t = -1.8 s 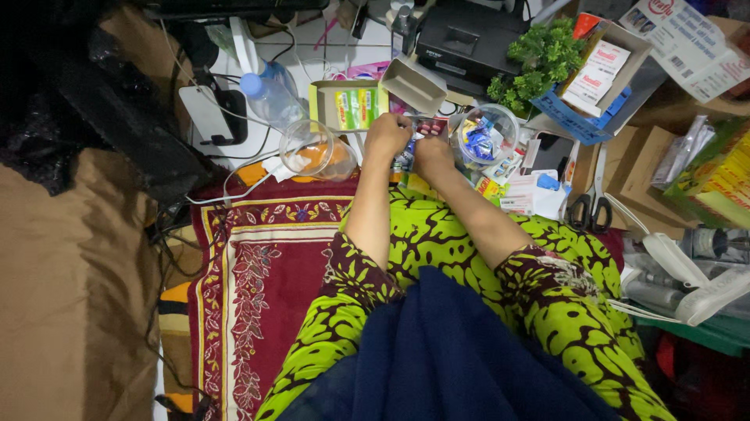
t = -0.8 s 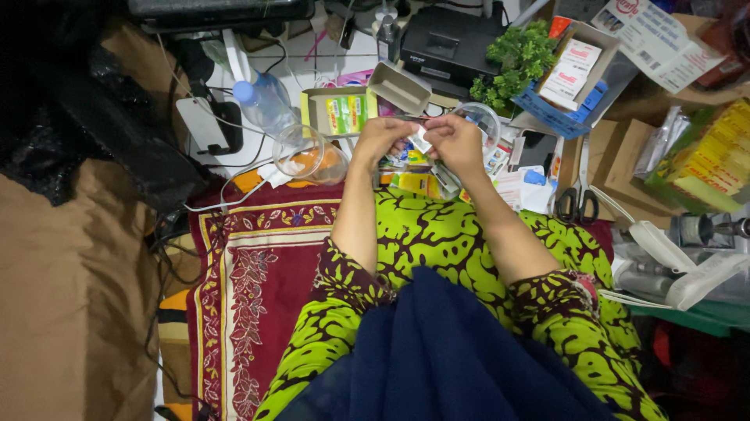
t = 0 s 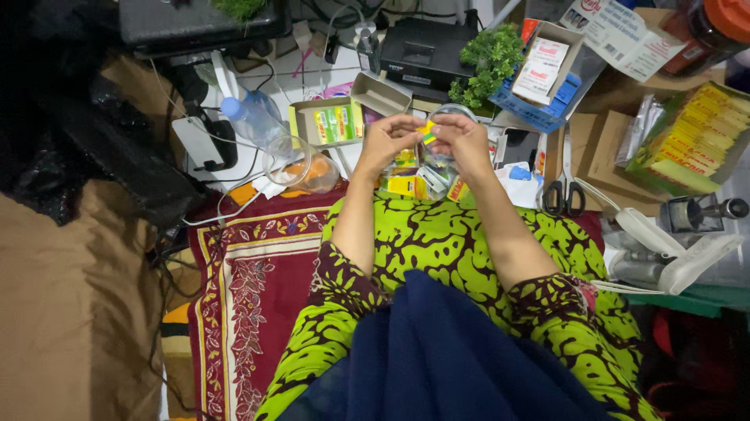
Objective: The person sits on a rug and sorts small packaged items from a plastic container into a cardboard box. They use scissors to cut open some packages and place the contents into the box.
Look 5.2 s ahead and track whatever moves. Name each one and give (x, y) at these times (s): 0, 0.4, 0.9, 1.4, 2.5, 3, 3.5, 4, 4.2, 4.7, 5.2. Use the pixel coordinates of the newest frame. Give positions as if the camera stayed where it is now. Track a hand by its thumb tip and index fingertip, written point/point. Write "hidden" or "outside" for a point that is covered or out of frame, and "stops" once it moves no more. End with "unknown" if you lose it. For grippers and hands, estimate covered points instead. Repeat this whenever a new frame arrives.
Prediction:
small yellow medicine packet: (428, 131) (441, 130) (455, 130) (448, 127) stops
small white and blue medicine packet: hidden hidden hidden hidden hidden hidden hidden hidden (404, 132) (432, 139) (442, 137)
left hand: (419, 138)/(419, 122) (435, 135)/(435, 121) (440, 136)/(443, 121) (432, 128)/(434, 119) (380, 132)/(379, 138) (380, 130)/(382, 134) (377, 131)/(379, 126) (384, 113)/(387, 123) (394, 123)/(396, 124) (422, 136)/(424, 127) (430, 130)/(435, 129)
right hand: (436, 128)/(434, 120) (452, 125)/(449, 121) (468, 125)/(466, 122) (474, 125)/(473, 117) (382, 174)/(389, 162) (392, 149)/(395, 152) (393, 147)/(395, 145) (402, 139)/(401, 140) (414, 134)/(412, 136) (445, 135)/(441, 135) (452, 135)/(448, 128)

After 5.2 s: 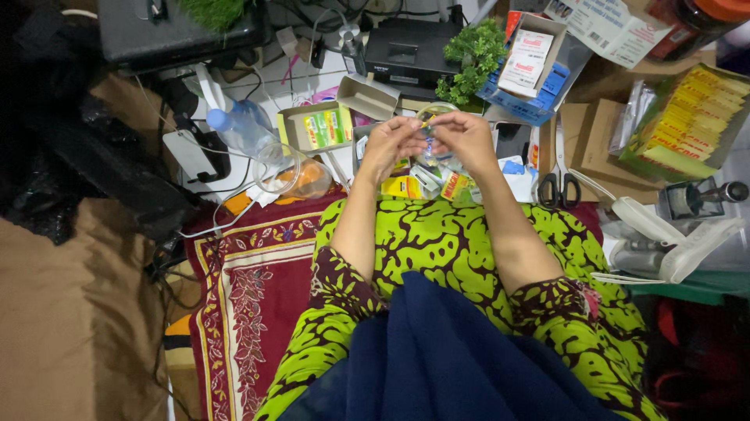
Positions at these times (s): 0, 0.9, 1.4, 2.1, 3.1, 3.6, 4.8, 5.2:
left hand: (414, 125)/(419, 125) (424, 132)/(422, 115) (426, 132)/(424, 116) (391, 141)/(385, 135) (364, 138)/(360, 141) (368, 140)/(364, 141) (394, 130)/(397, 120) (412, 128)/(409, 112)
right hand: (435, 129)/(432, 123) (445, 130)/(443, 127) (449, 128)/(450, 123) (416, 146)/(414, 140) (389, 167)/(382, 159) (384, 156)/(386, 157) (418, 131)/(412, 130) (427, 135)/(428, 122)

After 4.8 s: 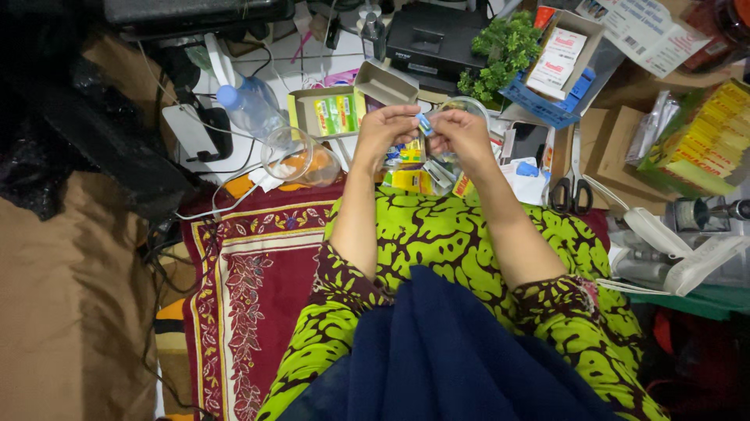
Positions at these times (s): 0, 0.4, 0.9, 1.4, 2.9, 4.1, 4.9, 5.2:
small blue medicine packet: (423, 124) (438, 123) (453, 125) (465, 121) hidden hidden hidden hidden
small blue medicine packet: hidden hidden hidden hidden hidden (389, 138) (418, 123) (427, 119)
left hand: (413, 121)/(416, 110) (432, 119)/(430, 103) (444, 122)/(444, 116) (457, 126)/(459, 110) (378, 135)/(377, 131) (378, 130)/(377, 128) (409, 116)/(406, 117) (427, 124)/(423, 116)
right hand: (437, 123)/(431, 122) (447, 128)/(449, 115) (458, 125)/(457, 120) (481, 119)/(480, 119) (392, 155)/(390, 150) (390, 152)/(392, 149) (424, 129)/(423, 128) (440, 131)/(439, 127)

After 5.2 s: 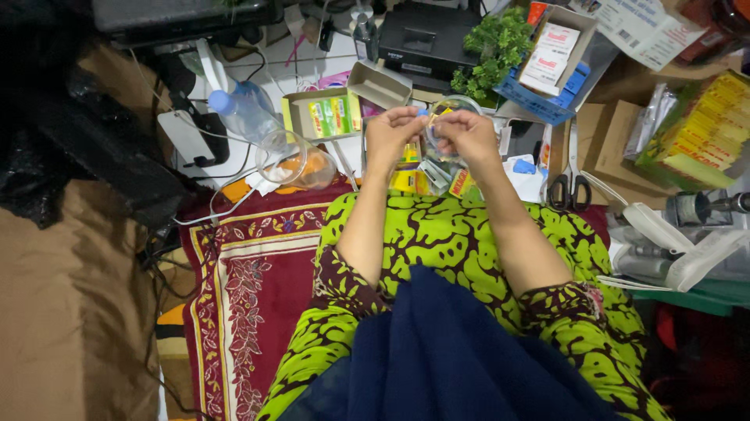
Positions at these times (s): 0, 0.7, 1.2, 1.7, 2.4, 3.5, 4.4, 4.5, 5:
small blue medicine packet: (424, 115) (463, 121) (462, 122) hidden hidden hidden hidden hidden hidden
small blue medicine packet: hidden hidden hidden hidden hidden hidden hidden (384, 130) (411, 120)
left hand: (425, 119)/(421, 112) (455, 133)/(454, 112) (457, 133)/(457, 109) (449, 128)/(450, 109) (376, 128)/(373, 126) (373, 115)/(373, 117) (378, 121)/(376, 116) (382, 122)/(383, 116) (402, 120)/(407, 112)
right hand: (438, 126)/(437, 123) (471, 122)/(467, 121) (474, 125)/(473, 121) (482, 123)/(482, 114) (397, 160)/(398, 152) (388, 146)/(382, 139) (390, 133)/(388, 132) (392, 131)/(389, 132) (421, 115)/(416, 116)

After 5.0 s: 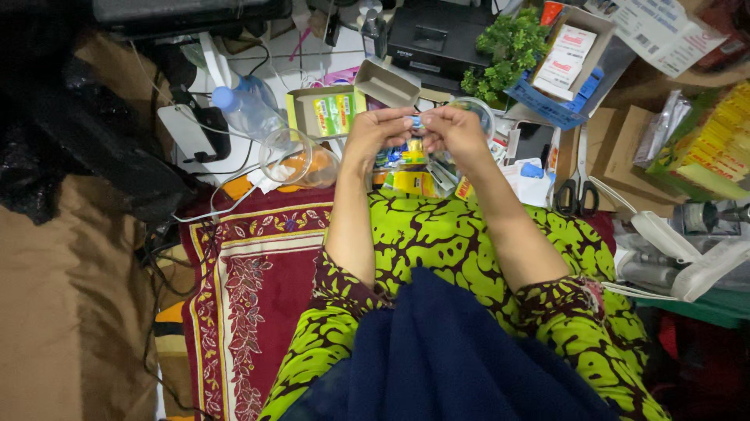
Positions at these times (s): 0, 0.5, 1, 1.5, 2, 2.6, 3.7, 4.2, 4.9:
small blue medicine packet: (416, 122) (464, 126) hidden hidden hidden hidden hidden hidden hidden
light blue medicine strip: hidden hidden hidden hidden hidden hidden (455, 140) (539, 162) (589, 183)
left hand: (407, 122)/(412, 113) (456, 130)/(451, 124) (398, 131)/(396, 128) (379, 132)/(378, 130) (391, 133)/(383, 134) (387, 136)/(383, 136) (444, 140)/(450, 129) (532, 160)/(535, 149) (584, 183)/(589, 177)
right hand: (426, 117)/(421, 118) (476, 119)/(469, 119) (451, 129)/(452, 117) (395, 157)/(395, 150) (389, 151)/(392, 147) (393, 142)/(396, 141) (470, 137)/(465, 132) (561, 162)/(554, 158) (612, 186)/(607, 183)

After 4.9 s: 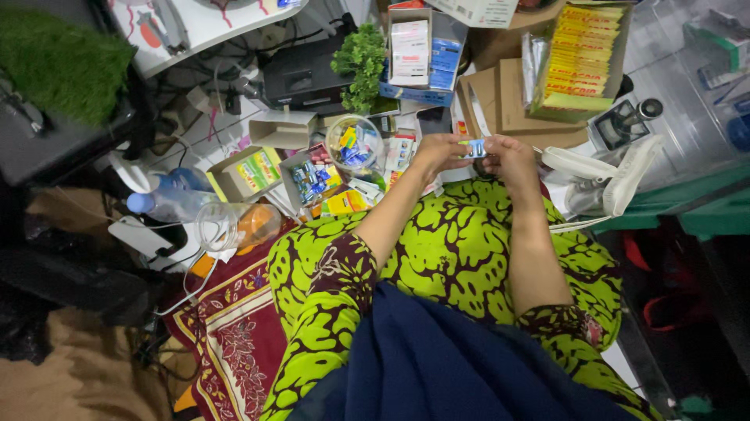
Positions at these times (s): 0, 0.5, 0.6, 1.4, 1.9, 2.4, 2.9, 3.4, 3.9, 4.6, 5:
black-handled scissors: (483, 126) (483, 126) (483, 126) (481, 139) (491, 127) (435, 143) (371, 165) (371, 171) (372, 175) stops
light blue medicine strip: (472, 149) (475, 153) (474, 154) (466, 152) (442, 150) (384, 151) (342, 152) (339, 147) (339, 145) (342, 149) (350, 149)
left hand: (467, 150)/(472, 142) (462, 152)/(470, 148) (464, 156)/(468, 150) (457, 157)/(461, 150) (431, 153)/(435, 144) (375, 153)/(379, 143) (332, 156)/(336, 144) (330, 151)/(332, 141) (331, 149)/(331, 138) (334, 153)/(334, 143) (340, 156)/(339, 145)
right hand: (490, 143)/(486, 142) (487, 155)/(494, 146) (485, 152)/(497, 145) (480, 159)/(495, 143) (498, 147)/(487, 140) (448, 163)/(432, 159) (368, 199)/(362, 177) (360, 201)/(358, 188) (357, 202)/(360, 191) (360, 208)/(363, 192) (359, 209)/(363, 193)

